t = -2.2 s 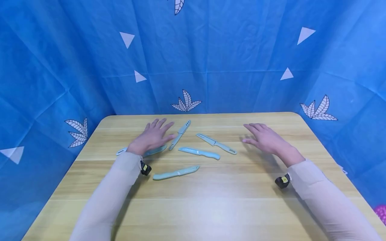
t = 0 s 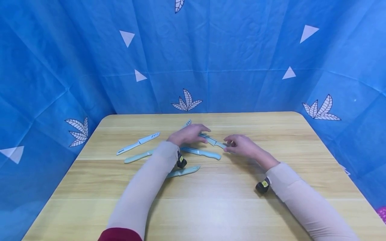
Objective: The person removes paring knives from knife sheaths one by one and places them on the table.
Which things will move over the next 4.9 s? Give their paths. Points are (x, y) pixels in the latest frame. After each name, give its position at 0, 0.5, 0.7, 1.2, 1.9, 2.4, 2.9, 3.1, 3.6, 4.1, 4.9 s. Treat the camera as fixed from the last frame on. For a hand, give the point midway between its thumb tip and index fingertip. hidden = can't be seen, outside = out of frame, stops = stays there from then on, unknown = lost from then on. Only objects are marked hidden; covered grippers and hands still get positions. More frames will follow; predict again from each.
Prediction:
paring knife with pale green handle: (221, 145) (220, 144) (220, 144) (220, 145) (220, 146) (220, 145) (221, 144) (221, 144) (221, 145) (220, 146) (220, 153)
pale green knife sheath: (209, 139) (208, 139) (208, 139) (208, 141) (208, 143) (208, 144) (209, 140) (210, 141) (209, 141) (208, 141) (208, 148)
left hand: (207, 137) (207, 138) (206, 138) (205, 140) (205, 143) (204, 143) (205, 141) (206, 140) (205, 138) (202, 138) (199, 140)
right hand: (222, 145) (221, 147) (221, 148) (223, 149) (223, 148) (224, 147) (221, 146) (220, 146) (219, 147) (218, 148) (216, 154)

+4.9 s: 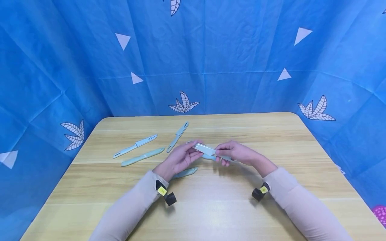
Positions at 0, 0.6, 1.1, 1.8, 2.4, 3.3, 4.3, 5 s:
paring knife with pale green handle: (217, 154) (217, 159) (217, 159) (217, 158) (217, 159) (219, 159) (220, 160) (224, 161)
right hand: (213, 155) (212, 160) (212, 161) (213, 161) (214, 161) (216, 162) (218, 163) (222, 164)

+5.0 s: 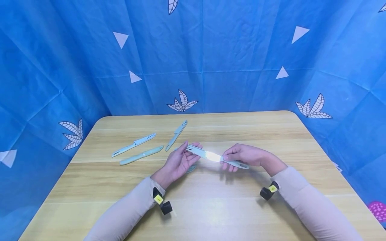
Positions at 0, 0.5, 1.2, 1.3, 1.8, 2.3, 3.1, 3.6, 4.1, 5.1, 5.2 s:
paring knife with pale green handle: (222, 159) (224, 158) (228, 158) (229, 158) (232, 157) (234, 156) (239, 146) (246, 140) (253, 137) (262, 132) (262, 132)
pale green knife sheath: (197, 151) (196, 150) (195, 147) (195, 146) (194, 145) (194, 144) (203, 143) (212, 142) (218, 138) (235, 137) (235, 137)
left hand: (189, 143) (188, 142) (186, 139) (186, 139) (186, 138) (185, 137) (196, 135) (205, 133) (212, 132) (231, 131) (232, 132)
right hand: (220, 163) (222, 162) (227, 161) (227, 161) (230, 160) (234, 159) (239, 149) (245, 143) (250, 139) (260, 134) (260, 133)

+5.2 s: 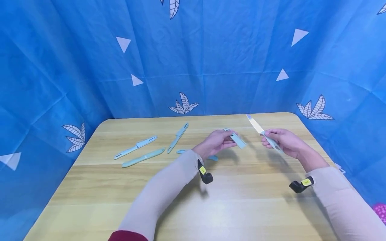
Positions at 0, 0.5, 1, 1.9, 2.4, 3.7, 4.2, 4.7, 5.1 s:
paring knife with pale green handle: (264, 133) (265, 137) (261, 141) (264, 146) (264, 146) (265, 149) stops
pale green knife sheath: (236, 139) (241, 140) (244, 141) (249, 149) (252, 151) (257, 155) stops
left hand: (233, 133) (239, 134) (243, 137) (248, 145) (251, 147) stops
right hand: (261, 135) (265, 138) (265, 140) (265, 147) stops

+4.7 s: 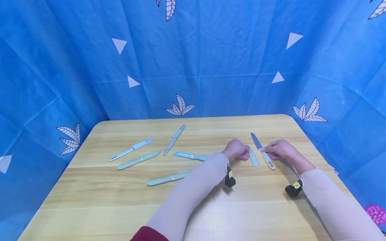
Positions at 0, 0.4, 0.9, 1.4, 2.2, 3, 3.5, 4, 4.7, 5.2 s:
left hand: (247, 152) (247, 150) (243, 147) (241, 146) (233, 149) (216, 156) (199, 153) (189, 152) (184, 154) (182, 156)
right hand: (261, 151) (261, 150) (264, 146) (265, 145) (254, 144) (236, 146) (226, 151) (214, 151) (205, 153) (203, 155)

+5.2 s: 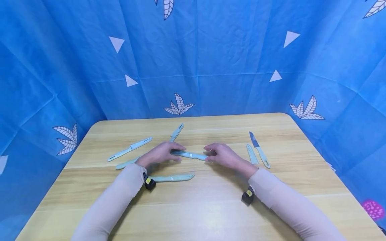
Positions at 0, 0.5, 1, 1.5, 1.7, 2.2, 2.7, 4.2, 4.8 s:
left hand: (181, 155) (182, 156) (181, 157) (181, 156) (181, 155) (181, 155) (182, 154) (187, 161) (185, 157)
right hand: (202, 154) (201, 156) (201, 158) (201, 156) (201, 155) (202, 153) (202, 151) (200, 163) (200, 164)

